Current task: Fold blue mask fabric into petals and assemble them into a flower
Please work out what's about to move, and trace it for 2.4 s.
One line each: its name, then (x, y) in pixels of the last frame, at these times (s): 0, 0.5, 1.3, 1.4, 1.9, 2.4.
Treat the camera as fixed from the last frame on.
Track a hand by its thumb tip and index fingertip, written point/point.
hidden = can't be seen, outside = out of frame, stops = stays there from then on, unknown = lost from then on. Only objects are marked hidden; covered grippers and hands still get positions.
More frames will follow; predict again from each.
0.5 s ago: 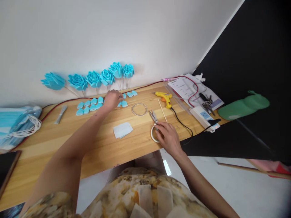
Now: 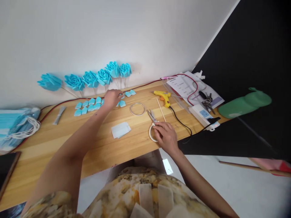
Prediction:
left hand: (123, 95)/(124, 95) (124, 94)/(130, 93) (117, 96)/(123, 94) (117, 100)/(120, 98) (117, 104)/(117, 106) (123, 105)/(121, 104)

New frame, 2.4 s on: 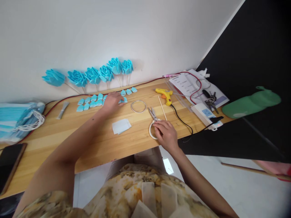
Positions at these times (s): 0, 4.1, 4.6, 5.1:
right hand: (156, 128)/(152, 126) (125, 123)/(124, 124) (125, 124)/(122, 125) (122, 123)/(122, 124)

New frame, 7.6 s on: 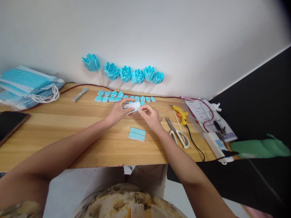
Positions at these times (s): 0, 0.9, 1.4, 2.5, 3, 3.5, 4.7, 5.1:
blue and white mask fabric piece: (133, 107) (133, 108) (133, 107) (138, 104) stops
left hand: (135, 109)/(135, 101) (135, 109)/(136, 102) (135, 110)/(135, 100) (141, 111)/(140, 111) (137, 107)/(136, 109) (138, 108)/(136, 111) (137, 107)/(135, 110) (135, 106)/(133, 110)
right hand: (139, 110)/(140, 112) (138, 112)/(139, 112) (138, 111)/(139, 105) (142, 107)/(146, 97) (140, 108)/(142, 98) (139, 109)/(142, 98) (139, 111)/(139, 101) (139, 111)/(139, 101)

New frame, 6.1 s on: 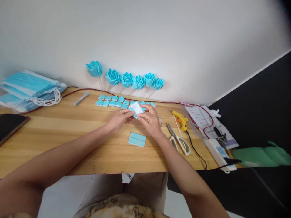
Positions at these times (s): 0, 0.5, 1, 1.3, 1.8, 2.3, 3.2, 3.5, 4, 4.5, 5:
blue and white mask fabric piece: (136, 110) (135, 109) (136, 108) (136, 109) (137, 109) (139, 111) (141, 116) (140, 117) (139, 113) (140, 111) (137, 110)
left hand: (137, 111)/(133, 116) (135, 110)/(133, 115) (137, 112)/(133, 116) (137, 113)/(135, 117) (139, 114)/(135, 120) (138, 115)/(134, 120) (138, 117)/(137, 122) (138, 117)/(135, 122) (137, 113)/(134, 119) (138, 114)/(134, 118) (136, 111)/(133, 116)
right hand: (138, 116)/(136, 117) (140, 117)/(136, 111) (140, 114)/(139, 115) (140, 113)/(141, 114) (140, 114)/(139, 109) (139, 115)/(139, 108) (138, 115)/(140, 116) (140, 114)/(141, 113) (142, 112)/(139, 109) (137, 117)/(139, 119) (140, 114)/(140, 114)

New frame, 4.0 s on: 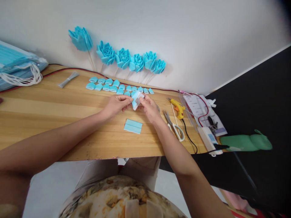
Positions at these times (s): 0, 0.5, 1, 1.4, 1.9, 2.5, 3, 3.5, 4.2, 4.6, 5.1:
blue and white mask fabric piece: (137, 99) (137, 97) (134, 95) (135, 96) (135, 97) (136, 98) (137, 102) (136, 104) (133, 106) stops
right hand: (140, 97)/(136, 95) (134, 104)/(136, 106) (137, 101)/(137, 100) (135, 102)/(136, 105) (137, 102)/(137, 105) (134, 101)/(137, 89) (138, 98)/(137, 91) (137, 100)/(137, 95) (138, 105)/(136, 103) (138, 105)/(134, 105) (139, 97)/(136, 104)

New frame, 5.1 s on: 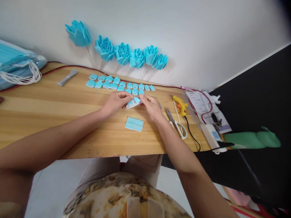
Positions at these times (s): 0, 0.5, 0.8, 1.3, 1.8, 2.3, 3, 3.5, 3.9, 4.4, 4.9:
right hand: (140, 94)/(137, 102) (136, 99)/(137, 101) (135, 100)/(137, 102) (137, 98)/(138, 100) (137, 98)/(138, 100) (136, 99)/(138, 101) (135, 101)/(135, 102) (137, 98)/(140, 102) (136, 100)/(139, 103) (158, 83)/(155, 84) (169, 112)/(165, 109)

